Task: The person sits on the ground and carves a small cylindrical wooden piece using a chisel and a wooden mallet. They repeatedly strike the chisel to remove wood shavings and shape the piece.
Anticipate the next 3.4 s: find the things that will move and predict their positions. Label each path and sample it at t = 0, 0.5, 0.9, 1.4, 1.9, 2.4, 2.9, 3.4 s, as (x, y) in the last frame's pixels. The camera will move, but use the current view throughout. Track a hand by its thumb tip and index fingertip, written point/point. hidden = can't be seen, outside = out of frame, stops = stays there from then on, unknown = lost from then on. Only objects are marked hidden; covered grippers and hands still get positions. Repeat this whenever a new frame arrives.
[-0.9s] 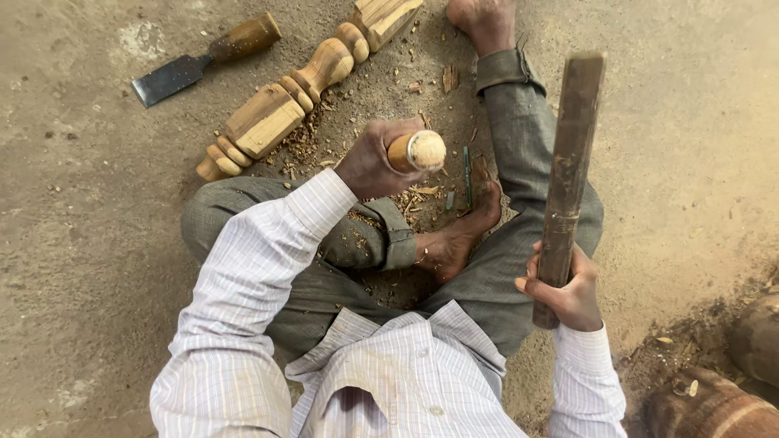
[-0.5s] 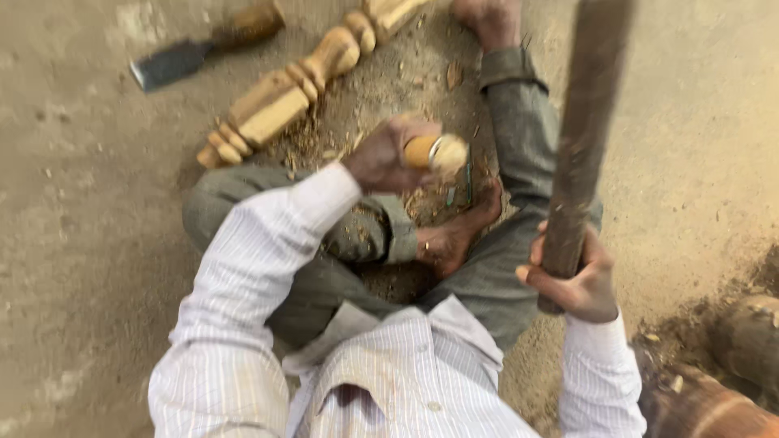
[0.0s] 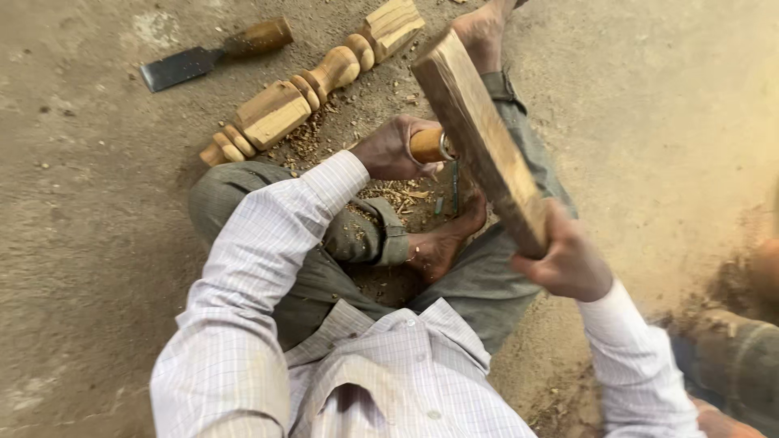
chisel with orange wooden handle and metal ring: (425, 146) (418, 132) (413, 124) (404, 120) (408, 149) (449, 90) (472, 83) (469, 84)
long dark wooden mallet: (484, 146) (474, 131) (692, 212) (708, 224) (575, 137) (568, 145) (569, 138) (543, 120)
left hand: (442, 169)/(445, 151) (433, 161)/(434, 146) (437, 138)/(438, 107) (430, 141)/(431, 120) (432, 155)/(430, 135) (476, 111)/(470, 82) (477, 100)/(471, 80) (470, 103)/(472, 85)
right hand: (516, 255)/(528, 211) (521, 247)/(535, 204) (602, 240)/(638, 208) (624, 235)/(662, 194) (521, 239)/(543, 203) (514, 249)/(533, 215) (528, 226)/(543, 198) (537, 192)/(571, 185)

